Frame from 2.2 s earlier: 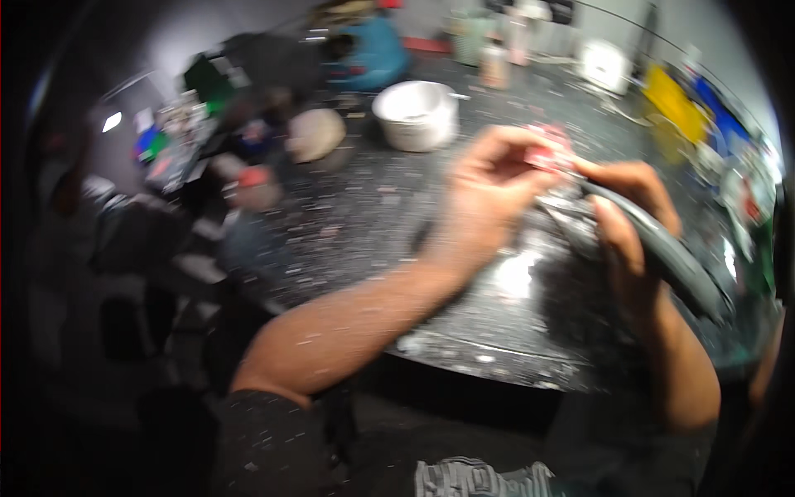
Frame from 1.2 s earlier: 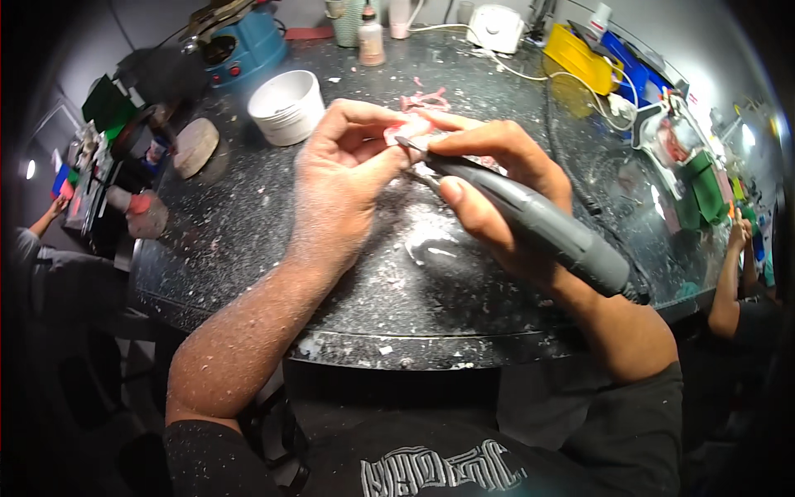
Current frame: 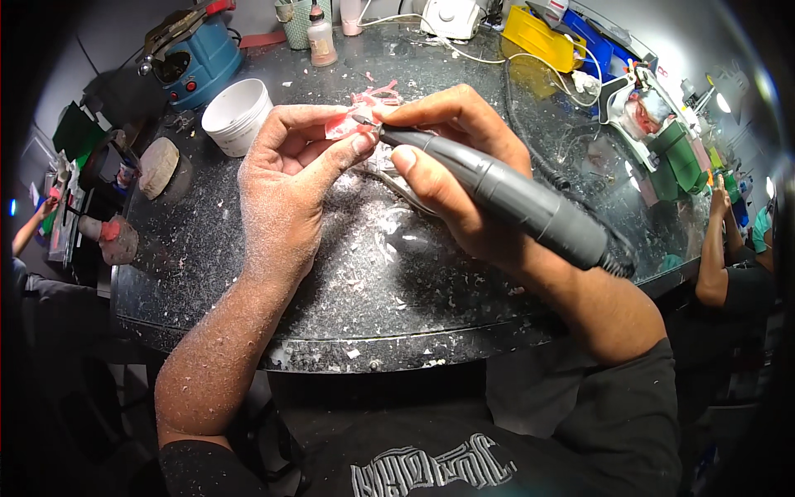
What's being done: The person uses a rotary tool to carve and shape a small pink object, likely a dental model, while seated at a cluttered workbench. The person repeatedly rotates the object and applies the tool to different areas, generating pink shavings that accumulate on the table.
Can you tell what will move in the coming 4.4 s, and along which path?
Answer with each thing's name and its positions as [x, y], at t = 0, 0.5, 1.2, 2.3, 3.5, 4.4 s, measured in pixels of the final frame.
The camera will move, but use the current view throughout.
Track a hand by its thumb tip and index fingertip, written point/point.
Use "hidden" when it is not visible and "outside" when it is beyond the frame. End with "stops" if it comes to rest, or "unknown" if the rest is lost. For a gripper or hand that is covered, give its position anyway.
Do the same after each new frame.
pink partial denture: [350, 124] [355, 126] [351, 137] [347, 118] [352, 121] [377, 114]
dark gray rotary tool: [499, 189] [494, 197] [487, 205] [500, 184] [483, 204] [512, 161]
left hand: [359, 143]/[338, 115] [354, 143]/[340, 115] [353, 144]/[337, 128] [348, 138]/[331, 101] [352, 140]/[333, 116] [338, 124]/[359, 118]
right hand: [396, 159]/[393, 117] [393, 174]/[383, 131] [389, 181]/[381, 131] [394, 157]/[389, 115] [378, 183]/[376, 133] [413, 122]/[421, 76]

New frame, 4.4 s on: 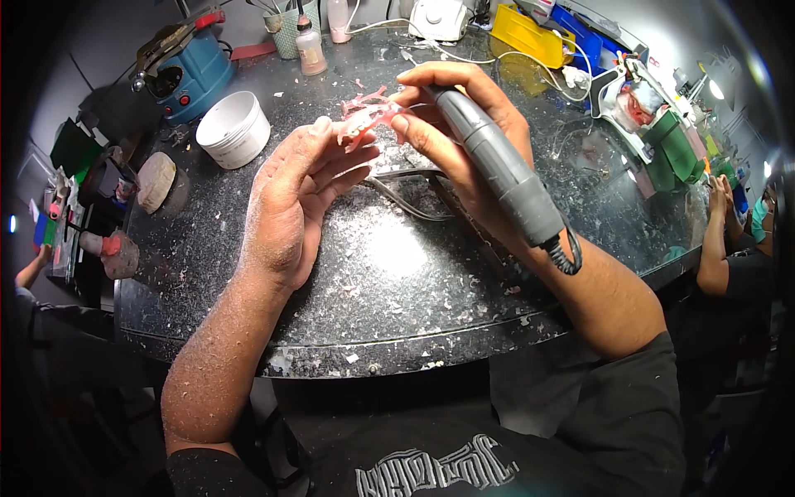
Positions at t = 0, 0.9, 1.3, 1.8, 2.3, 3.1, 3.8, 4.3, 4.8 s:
pink partial denture: [364, 122] [339, 131] [358, 127] [321, 138] [322, 140] [325, 142] [326, 138] [323, 140] [330, 133]
dark gray rotary tool: [499, 162] [506, 162] [496, 174] [507, 163] [483, 215] [486, 216] [482, 216] [478, 219] [489, 200]
left hand: [326, 133]/[347, 126] [359, 156]/[334, 114] [356, 147]/[333, 117] [343, 143]/[325, 133] unknown
right hand: [399, 128]/[405, 81] [407, 119]/[404, 77] [388, 147]/[391, 94] [396, 139]/[389, 89] [386, 181]/[382, 131] [386, 183]/[381, 135] [380, 184]/[379, 134] [381, 190]/[377, 140] [384, 181]/[390, 117]

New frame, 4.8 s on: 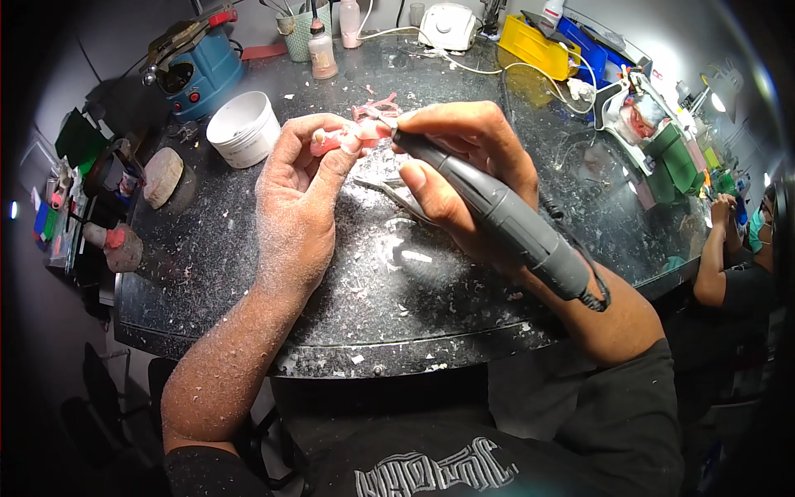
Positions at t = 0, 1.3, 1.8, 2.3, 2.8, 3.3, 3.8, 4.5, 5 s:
pink partial denture: [347, 137] [370, 145] [372, 127] [369, 128] [377, 140] [387, 123] [388, 123] [342, 121] [327, 131]
dark gray rotary tool: [499, 209] [487, 192] [526, 184] [493, 206] [489, 190] [507, 178] [499, 177] [505, 56] [475, 43]
left hand: [355, 141]/[350, 129] [358, 149]/[372, 120] [343, 141]/[359, 108] [344, 141]/[352, 103] [328, 130]/[350, 123] [356, 143]/[356, 127] [369, 154]/[369, 131] [348, 136]/[343, 121] [332, 138]/[319, 116]
right hand: [399, 187]/[409, 125] [397, 157]/[405, 104] [425, 141]/[421, 98] [401, 177]/[400, 138] [392, 169]/[396, 113] [421, 134]/[426, 83] [403, 153]/[411, 93] [459, 38]/[457, 33] [452, 27]/[455, 16]

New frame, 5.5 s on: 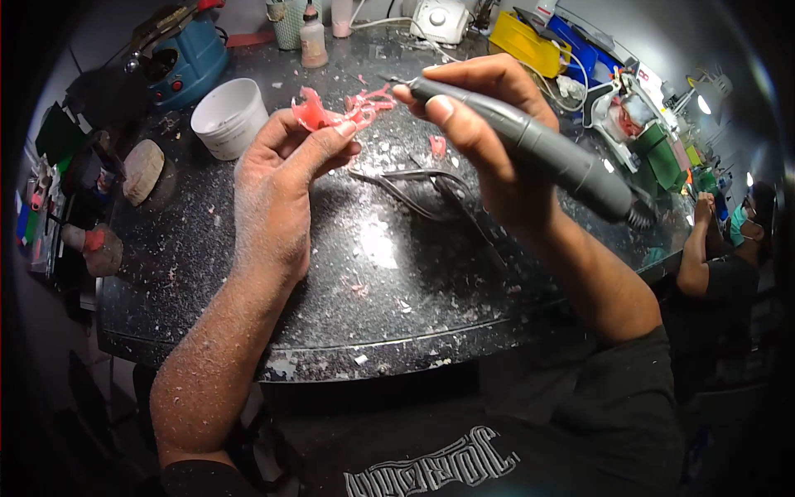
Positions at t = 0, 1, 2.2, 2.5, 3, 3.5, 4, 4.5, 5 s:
pink partial denture: [325, 114] [351, 133] [346, 140] [343, 135] stops
dark gray rotary tool: [532, 138] [512, 195] [483, 224] [476, 228] [468, 233] [460, 235] [469, 229] [463, 231] [461, 234]
left hand: [341, 124]/[339, 120] [355, 147]/[347, 142] [359, 149]/[349, 151] [358, 145]/[350, 147] [350, 144]/[344, 138] [340, 136]/[342, 126] [347, 142]/[342, 124] [345, 142]/[344, 130] [346, 141]/[340, 132]
right hand: [430, 101]/[430, 76] [415, 165]/[420, 130] [396, 190]/[398, 149] [395, 186]/[396, 145] [391, 193]/[388, 152] [378, 199]/[385, 150] [376, 201]/[391, 146] [386, 188]/[388, 144] [380, 194]/[386, 150]

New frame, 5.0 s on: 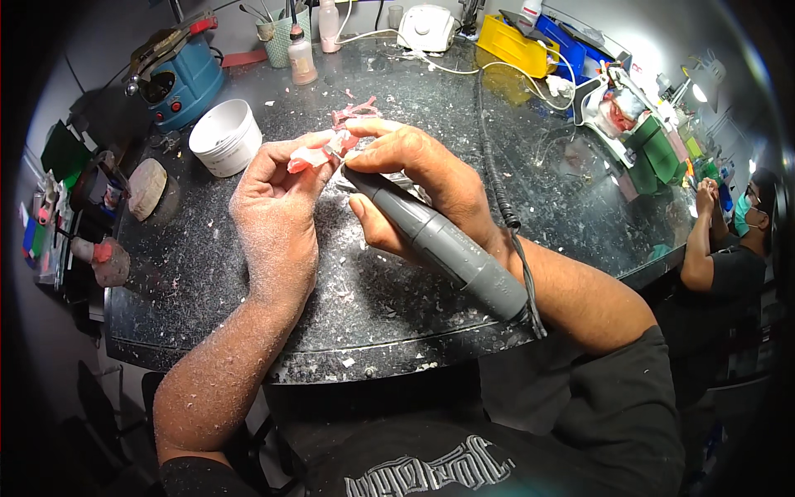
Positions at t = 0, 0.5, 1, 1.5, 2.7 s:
pink partial denture: [320, 153] [320, 150] [316, 149] [323, 150] [371, 167]
dark gray rotary tool: [437, 239] [441, 239] [440, 236] [451, 240] [483, 197]
left hand: [327, 156]/[321, 147] [331, 159]/[320, 155] [333, 158]/[322, 155] [335, 155]/[325, 143] [333, 145]/[356, 133]
right hand: [360, 204]/[359, 162] [361, 207]/[359, 165] [362, 212]/[359, 161] [365, 218]/[364, 170] [395, 158]/[399, 107]

